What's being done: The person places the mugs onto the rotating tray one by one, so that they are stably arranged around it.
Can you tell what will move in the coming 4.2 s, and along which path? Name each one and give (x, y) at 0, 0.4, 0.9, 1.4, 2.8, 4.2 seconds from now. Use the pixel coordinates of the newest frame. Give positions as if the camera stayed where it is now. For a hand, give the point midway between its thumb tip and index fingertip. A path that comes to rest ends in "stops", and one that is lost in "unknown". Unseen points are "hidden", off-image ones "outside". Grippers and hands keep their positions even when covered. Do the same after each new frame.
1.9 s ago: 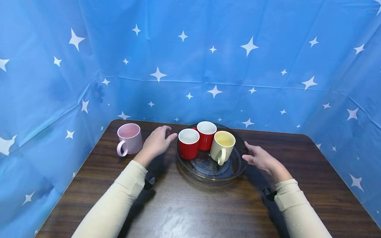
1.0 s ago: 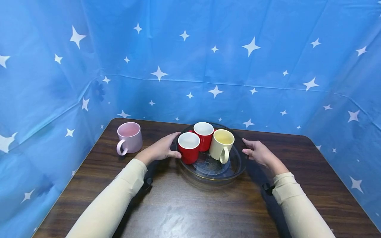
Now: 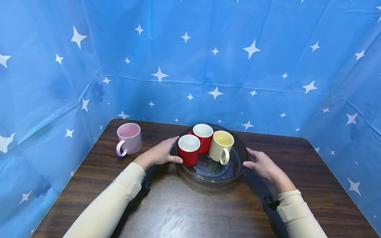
red mug with white interior: (189, 150) (190, 152) (191, 154) (192, 156) (195, 159) (199, 162)
left hand: (178, 146) (178, 149) (175, 148) (176, 143) (178, 147) (147, 140)

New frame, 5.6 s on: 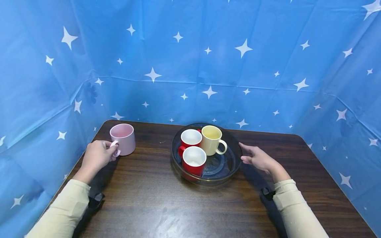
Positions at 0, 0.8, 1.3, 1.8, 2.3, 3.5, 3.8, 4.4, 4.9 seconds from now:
pink mug: (123, 139) (124, 136) (129, 133) (135, 134) (139, 133) (146, 133) (148, 134) (153, 133) (159, 133)
left hand: (119, 146) (118, 142) (122, 138) (126, 138) (130, 137) (136, 136) (137, 137) (141, 137) (147, 137)

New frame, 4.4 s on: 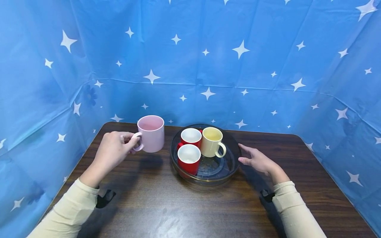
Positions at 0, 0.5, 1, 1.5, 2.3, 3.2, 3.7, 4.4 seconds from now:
pink mug: (151, 134) (158, 133) (165, 133) (172, 132) (186, 131) (208, 134) (215, 136) (219, 144)
left hand: (140, 138) (146, 138) (152, 137) (158, 136) (172, 134) (192, 136) (199, 139) (203, 145)

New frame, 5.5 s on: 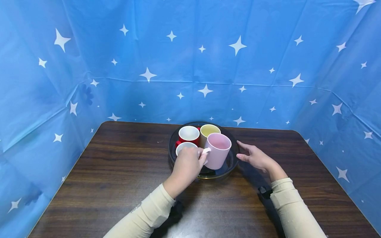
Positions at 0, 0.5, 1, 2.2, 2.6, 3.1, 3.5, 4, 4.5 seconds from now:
pink mug: (217, 151) (218, 155) (217, 158) (217, 159) (217, 160) (215, 159) (214, 157) stops
left hand: (202, 152) (202, 157) (202, 161) (195, 157) (190, 154) (189, 154) (190, 154) (190, 154) (173, 145)

